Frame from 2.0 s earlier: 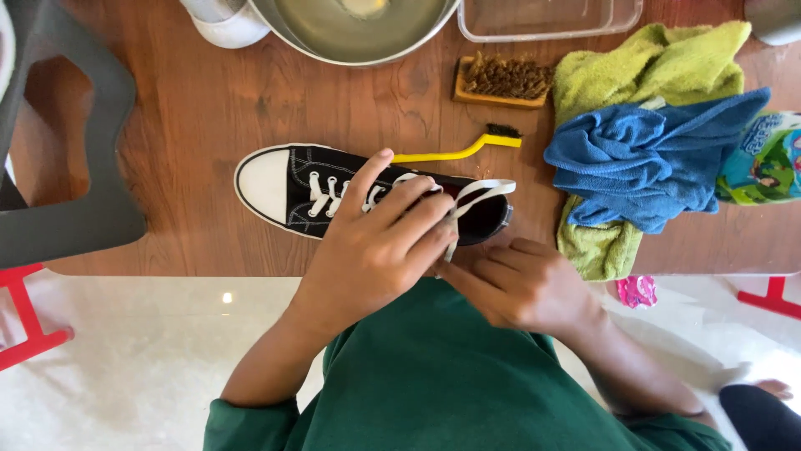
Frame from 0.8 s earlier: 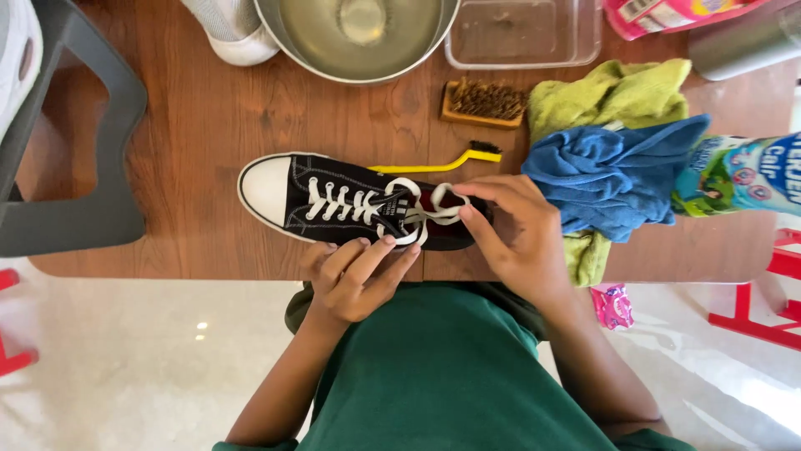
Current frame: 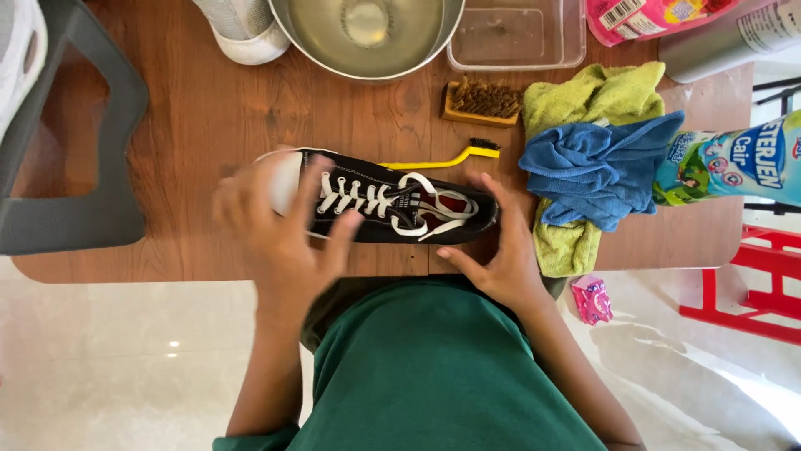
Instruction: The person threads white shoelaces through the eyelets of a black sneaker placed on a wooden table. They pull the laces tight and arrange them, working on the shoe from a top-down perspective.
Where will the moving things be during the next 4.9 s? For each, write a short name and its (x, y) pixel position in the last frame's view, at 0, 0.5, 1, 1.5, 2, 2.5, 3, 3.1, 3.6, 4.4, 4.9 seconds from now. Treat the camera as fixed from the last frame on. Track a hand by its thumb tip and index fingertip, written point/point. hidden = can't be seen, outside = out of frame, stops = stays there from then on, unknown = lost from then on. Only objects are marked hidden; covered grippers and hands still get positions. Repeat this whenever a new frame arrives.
black canvas sneaker with white toe cap: (376, 200) (384, 217) (380, 213) (386, 210) (338, 228) (172, 380) (119, 367) (115, 337) (113, 269) (85, 143) (85, 143)
left hand: (357, 212)/(327, 161) (344, 252)/(282, 178) (335, 245)/(262, 161) (337, 239)/(252, 165) (289, 257)/(228, 256) (95, 450)/outside (83, 450)/outside (66, 428)/outside outside (187, 272)/(149, 273) (236, 222)/(223, 201)
right hand: (441, 248)/(484, 177) (472, 232)/(496, 193) (474, 300)/(475, 181) (439, 292)/(471, 211) (397, 325)/(404, 246) outside (65, 271)/(58, 205) (76, 261)/(75, 194) (110, 237)/(95, 181) (94, 197)/(97, 179) (295, 194)/(294, 182)

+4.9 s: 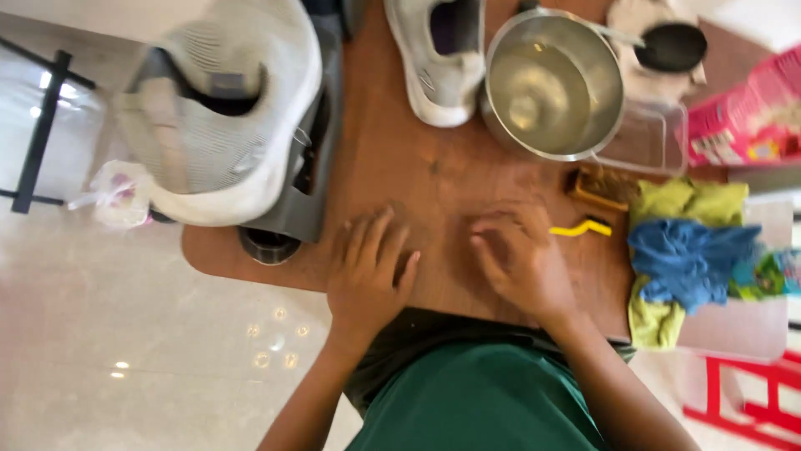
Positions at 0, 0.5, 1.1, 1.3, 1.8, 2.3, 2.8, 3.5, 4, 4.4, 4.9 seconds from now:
dark gray sneaker with red insole: hidden hidden outside outside outside outside (435, 72) (525, 271) (536, 277) (535, 281) (512, 287)
left hand: (415, 251)/(404, 230) (435, 248)/(423, 204) (425, 218)/(401, 163) (397, 201)/(372, 143) outside outside outside (521, 281)/(527, 213) (551, 279)/(526, 204) (541, 274)/(528, 202) (527, 274)/(509, 203)
right hand: (472, 236)/(474, 226) (547, 278)/(555, 265) (552, 268)/(552, 269) (526, 250)/(525, 252) outside outside (610, 111)/(634, 89) (636, 218)/(639, 216) (630, 284)/(652, 239) (613, 295)/(641, 246) (597, 283)/(633, 242)

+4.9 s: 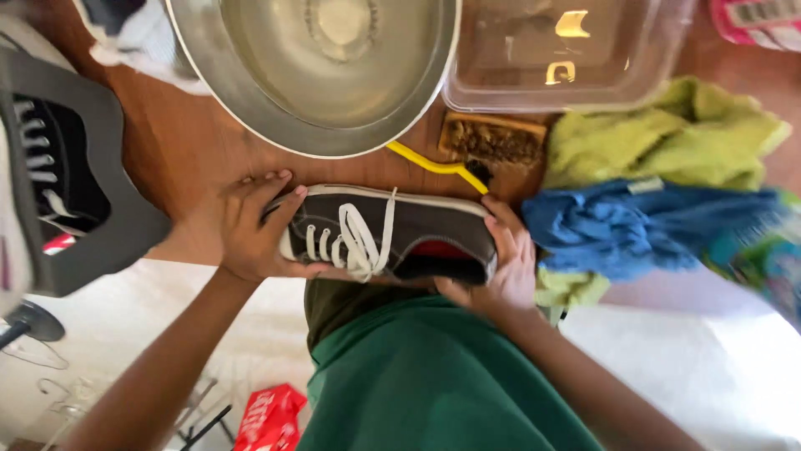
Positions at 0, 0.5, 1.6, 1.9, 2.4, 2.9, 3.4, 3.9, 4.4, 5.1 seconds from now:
dark gray sneaker with red insole: (386, 236) (396, 224) (372, 232) (387, 223) (382, 235) (380, 251) (383, 242) (383, 245) (374, 257) (357, 268)
white shoelace: (358, 242) (358, 242) (369, 258) (390, 258) (393, 258) (394, 267) (407, 259) (384, 271) (385, 286) (362, 279)
left hand: (335, 266)/(307, 186) (341, 278)/(315, 225) (349, 297)/(341, 238) (354, 292)/(343, 225) (354, 301)/(360, 235) (360, 299)/(364, 259) (359, 287)/(357, 264) (360, 284)/(373, 265) (353, 293)/(379, 282) (281, 252)/(266, 241)
right hand: (432, 264)/(488, 214) (435, 270)/(486, 218) (374, 284)/(373, 288) (450, 278)/(450, 282) (446, 318)/(439, 298) (392, 301)/(399, 301) (445, 285)/(435, 291) (410, 305)/(423, 300) (384, 304)/(384, 310) (404, 330)/(405, 313)

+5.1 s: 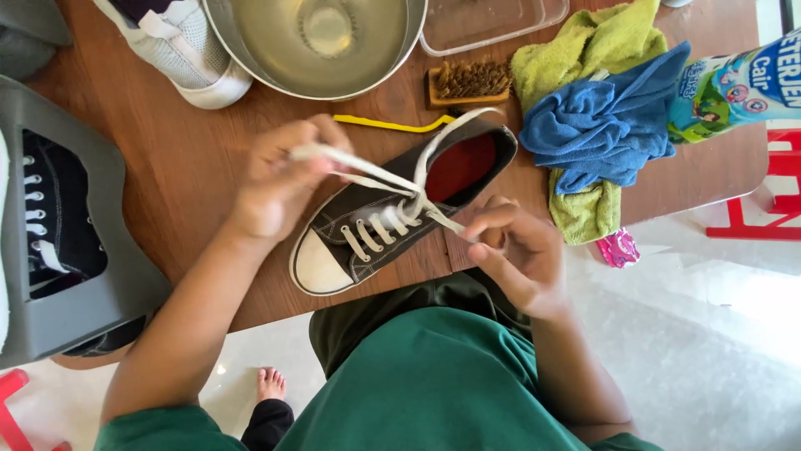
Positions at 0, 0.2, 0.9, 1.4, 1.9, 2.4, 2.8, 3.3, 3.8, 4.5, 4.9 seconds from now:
white shoelace: (413, 197) (395, 202) (410, 223) (418, 225) (424, 229) (420, 226) (410, 223) (381, 202) (388, 202) (394, 216) (394, 216)
left hand: (326, 164)/(301, 182) (262, 123)/(246, 168) (398, 219)/(430, 192) (412, 203)/(412, 183) (421, 214)/(418, 217) (414, 218)/(419, 219) (402, 223)/(422, 192) (337, 176)/(350, 164) (342, 178)/(359, 180) (410, 217)/(409, 186) (413, 228)/(419, 189)
right hand: (475, 246)/(468, 230) (520, 228)/(507, 243) (428, 228)/(449, 204) (447, 243)/(449, 231) (442, 234)/(447, 223) (441, 238)/(445, 222) (437, 241)/(443, 221) (440, 243)/(444, 218) (438, 246)/(445, 222) (441, 204)/(431, 191) (428, 206)/(426, 217)

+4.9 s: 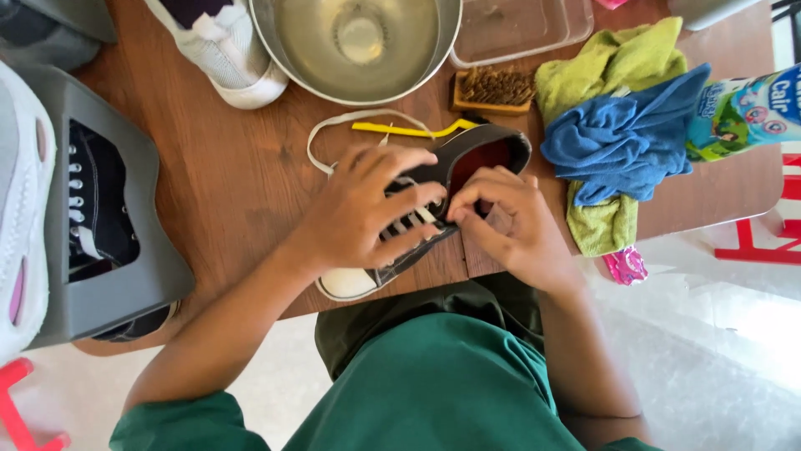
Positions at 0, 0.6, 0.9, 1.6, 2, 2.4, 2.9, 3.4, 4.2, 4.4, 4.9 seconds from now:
white shoelace: (416, 219) (421, 223) (424, 223) (427, 213) (419, 218) (436, 214) (418, 224) (409, 226) (417, 228) stops
left hand: (435, 229)/(442, 192) (423, 209)/(443, 189) (418, 197)/(432, 182) (411, 191)/(435, 174) (406, 190)/(427, 181) (408, 189)/(424, 179) (407, 201)/(435, 179) (419, 208)/(416, 204) (429, 229)/(404, 222) (437, 237)/(433, 214) (420, 227)/(428, 219)
right hand: (451, 208)/(448, 220) (439, 219)/(444, 221) (456, 202)/(475, 225) (507, 186)/(498, 196) (439, 195)/(443, 204) (620, 168)/(605, 195) (453, 228)/(455, 198) (435, 237)/(434, 239) (444, 233)/(463, 229) (445, 232)/(466, 240) (449, 225)/(453, 227)

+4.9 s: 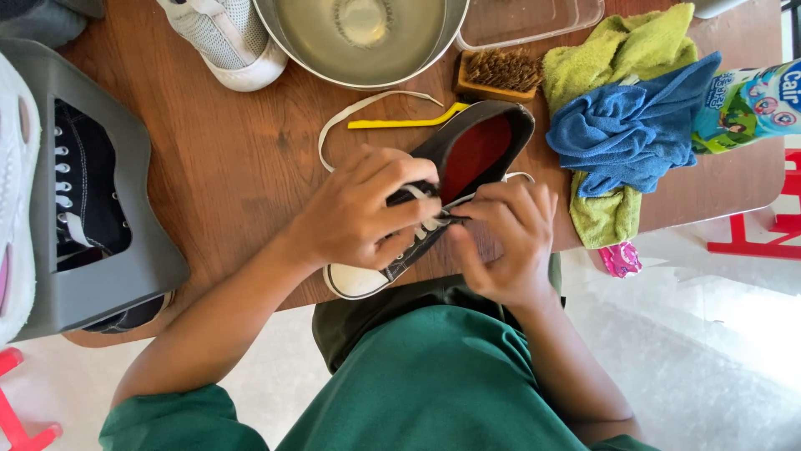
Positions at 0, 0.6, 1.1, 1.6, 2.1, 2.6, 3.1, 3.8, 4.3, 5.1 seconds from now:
dark gray sneaker with red insole: (432, 200) (433, 182) (429, 199) (427, 200) (427, 201) (427, 200) (427, 200) (428, 200) (425, 199) (430, 194)
white shoelace: (423, 215) (443, 221) (425, 218) (418, 217) (405, 214) (406, 208) (414, 214) (415, 217) (396, 211) (439, 213)
left hand: (426, 216)/(434, 208) (428, 244)/(447, 249) (427, 193)/(420, 192) (415, 209)/(393, 224) (392, 208)/(387, 221) (401, 182)/(402, 190) (419, 188)/(413, 186) (424, 189)/(411, 190) (387, 175)/(369, 183) (437, 225)/(432, 236)
right hand: (455, 214)/(458, 216) (451, 204)/(448, 201) (459, 211)/(447, 202) (457, 195)/(448, 174) (450, 190)/(441, 172) (452, 190)/(443, 187) (450, 189)/(444, 189) (451, 190)/(447, 188) (450, 194)/(450, 175) (457, 201)/(467, 195)

